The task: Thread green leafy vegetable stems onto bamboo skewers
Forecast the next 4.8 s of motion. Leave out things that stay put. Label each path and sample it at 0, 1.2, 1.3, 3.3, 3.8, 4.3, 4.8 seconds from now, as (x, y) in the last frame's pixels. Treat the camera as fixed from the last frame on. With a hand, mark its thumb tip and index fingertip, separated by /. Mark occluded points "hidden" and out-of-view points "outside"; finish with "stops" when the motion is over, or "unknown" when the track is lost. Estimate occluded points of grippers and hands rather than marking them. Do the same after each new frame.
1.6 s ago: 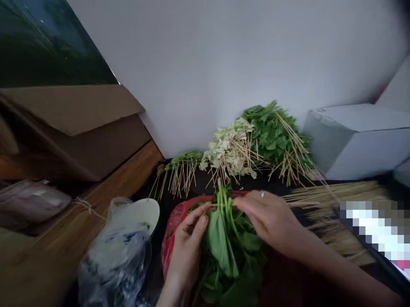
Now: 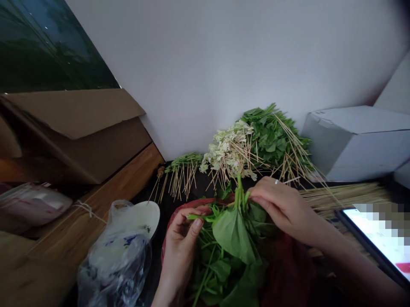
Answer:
bamboo skewer with broad green leaves: (240, 209) (221, 222) (222, 222) (240, 131) (255, 125) (269, 119) (268, 117)
left hand: (201, 220)/(200, 216) (201, 220)/(202, 217) (202, 220)/(202, 217) (221, 229)/(223, 211) unknown
right hand: (256, 198)/(250, 203) (247, 219)/(231, 218) (247, 220)/(231, 219) (273, 140)/(271, 141) unknown

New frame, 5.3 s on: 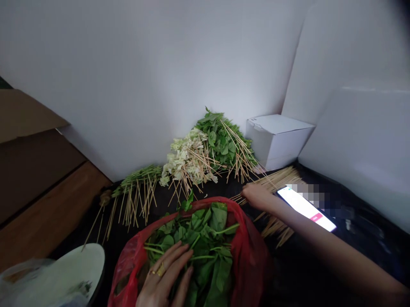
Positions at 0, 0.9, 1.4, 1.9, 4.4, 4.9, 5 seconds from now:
bamboo skewer: hidden (223, 189) (185, 216) (183, 226) (180, 238) (183, 239) (183, 240)
bare green stem: hidden (194, 246) (184, 252) (169, 267) (155, 269) (164, 264) (166, 263)
left hand: (182, 277)/(193, 254) (184, 263)/(181, 271) (181, 261)/(180, 261) (170, 250)/(167, 236) (154, 249)/(153, 246) unknown
right hand: (240, 199)/(241, 196) (237, 191)/(236, 194) (212, 215)/(205, 220) (210, 223)/(195, 222) (211, 230)/(194, 232) (213, 233)/(195, 238) (213, 233)/(195, 239)

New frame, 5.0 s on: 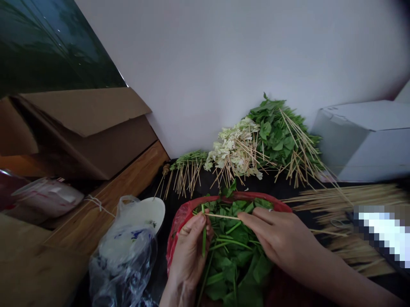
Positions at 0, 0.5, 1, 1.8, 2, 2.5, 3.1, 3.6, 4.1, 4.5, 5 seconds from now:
bamboo skewer: (227, 217) (229, 216) (241, 195) (234, 208) (234, 212) (232, 211) (232, 215) (230, 217) (240, 193) (243, 192) (248, 182)
bare green stem: (211, 230) (218, 230) (231, 207) (223, 227) (225, 228) (225, 227) (225, 228) (221, 230) (230, 207) (232, 204) (237, 195)
bare green stem: hidden hidden hidden (217, 213) (210, 213) (205, 211) (206, 213) (209, 222) (225, 206) (227, 202) (232, 193)
forked green stem: hidden hidden hidden hidden hidden hidden hidden hidden hidden (217, 223) (218, 203)
right hand: (258, 223)/(238, 221) (254, 221)/(236, 219) (266, 204)/(249, 198) (256, 214)/(239, 212) (257, 215)/(240, 214) (255, 216)/(240, 215) (258, 218)/(240, 216) (253, 220)/(236, 218) (257, 199)/(246, 200) (260, 197)/(250, 198) (267, 190)/(256, 190)

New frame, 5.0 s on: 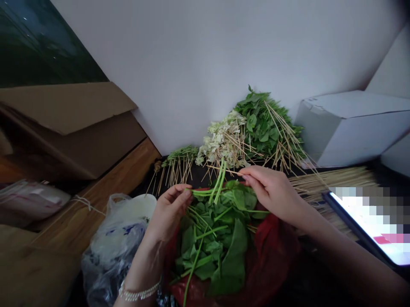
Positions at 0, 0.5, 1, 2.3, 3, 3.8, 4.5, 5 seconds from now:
bamboo skewer: (231, 171) (237, 166) (226, 179) (219, 189) (234, 166) (241, 160) (242, 157) (240, 160)
bare green stem: (221, 183) (226, 176) (218, 193) (212, 201) (222, 175) (231, 164) (230, 166) (229, 168)
bare green stem: (217, 182) (222, 175) (213, 193) (209, 198) (219, 173) (227, 161) (227, 163) (225, 165)
forked green stem: (204, 193) (201, 192) (200, 191) (199, 195) (215, 173) (224, 161) (223, 162) (222, 165)
long folded green leaf: (235, 256) (235, 256) (235, 256) (235, 256) (235, 256) (216, 200) (212, 229) (215, 231)
left hand: (193, 191)/(191, 188) (190, 183)/(190, 178) (198, 188)/(198, 179) (200, 190)/(201, 185) (207, 201)/(208, 196) (213, 203)/(214, 207) (209, 206)/(205, 215) (218, 219)/(219, 222)
right hand: (247, 177)/(238, 178) (251, 171)/(244, 173) (243, 184)/(234, 185) (237, 192)/(225, 194) (248, 173)/(240, 173) (256, 167)/(248, 167) stops

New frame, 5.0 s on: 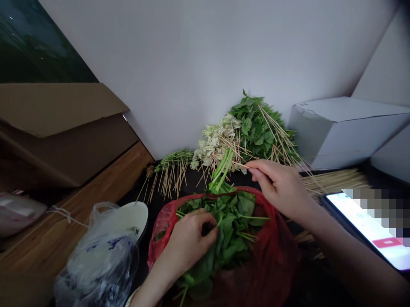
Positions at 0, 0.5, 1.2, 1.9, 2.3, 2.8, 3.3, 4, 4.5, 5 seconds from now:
bamboo skewer: (237, 164) (237, 169) (217, 197) (216, 199) (214, 199) (241, 156) (246, 155) (234, 170) (217, 194) (216, 197)
bare green stem: (225, 172) (225, 183) (210, 211) (207, 214) (205, 212) (232, 157) (236, 154) (224, 177) (212, 205) (210, 209)
bare green stem: (222, 170) (219, 182) (205, 211) (203, 212) (201, 209) hidden hidden hidden hidden hidden
forked green stem: (218, 169) (215, 180) (203, 207) hidden hidden hidden hidden hidden hidden hidden
long folded green leaf: (211, 243) (193, 212) (192, 212) (192, 213) (191, 210) (216, 158) (218, 155) (206, 181) (197, 206) (197, 211)
thin stem with rounded leaf: hidden hidden hidden hidden hidden (250, 216) (255, 216) (186, 223) (181, 224) (184, 226)
left hand: (214, 228)/(216, 232) (192, 205)/(191, 200) (193, 202)/(191, 199) (195, 204)/(194, 203) (193, 201)/(193, 202) (204, 203)/(210, 201) (254, 221)/(262, 226) (191, 199)/(190, 194) (187, 197)/(185, 194) (191, 198)/(191, 194)
right hand: (254, 171)/(244, 170) (258, 177)/(247, 177) (237, 199)/(225, 203) (235, 204)/(222, 207) (233, 203)/(221, 207) (258, 169)/(248, 167) (262, 166)/(250, 165) (253, 178)/(243, 180) (238, 196)/(228, 201) (235, 198)/(226, 205)

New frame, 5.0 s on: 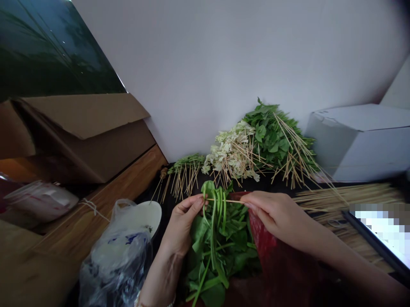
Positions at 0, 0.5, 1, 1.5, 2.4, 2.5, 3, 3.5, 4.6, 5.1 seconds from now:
bamboo skewer: (230, 201) (230, 201) (230, 200) (229, 203) (228, 204) (228, 204) (227, 206) (247, 174) stops
bare green stem: (224, 212) (225, 212) (224, 212) (223, 213) (221, 215) (221, 215) (220, 216) (239, 174) stops
long folded green leaf: (212, 213) (212, 214) (213, 214) (212, 214) (212, 218) (212, 218) (213, 221) (227, 171) stops
thin stem with rounded leaf: (202, 225) (202, 226) (202, 226) (201, 227) (203, 229) (202, 229) (204, 232) (212, 184) (211, 189) (211, 188)
left hand: (207, 200)/(205, 196) (207, 200)/(206, 197) (208, 199)/(207, 197) (209, 201)/(207, 199) (212, 204)/(209, 204) (212, 203)/(210, 205) (215, 205)/(211, 209) (196, 206)/(197, 205) (203, 216)/(203, 215) (195, 219)/(193, 224)
right hand: (250, 204)/(240, 210) (250, 204)/(240, 210) (251, 204)/(240, 209) (251, 206)/(240, 212) (247, 208)/(235, 212) (246, 208)/(235, 212) (244, 210)/(232, 214) (264, 183)/(254, 182) stops

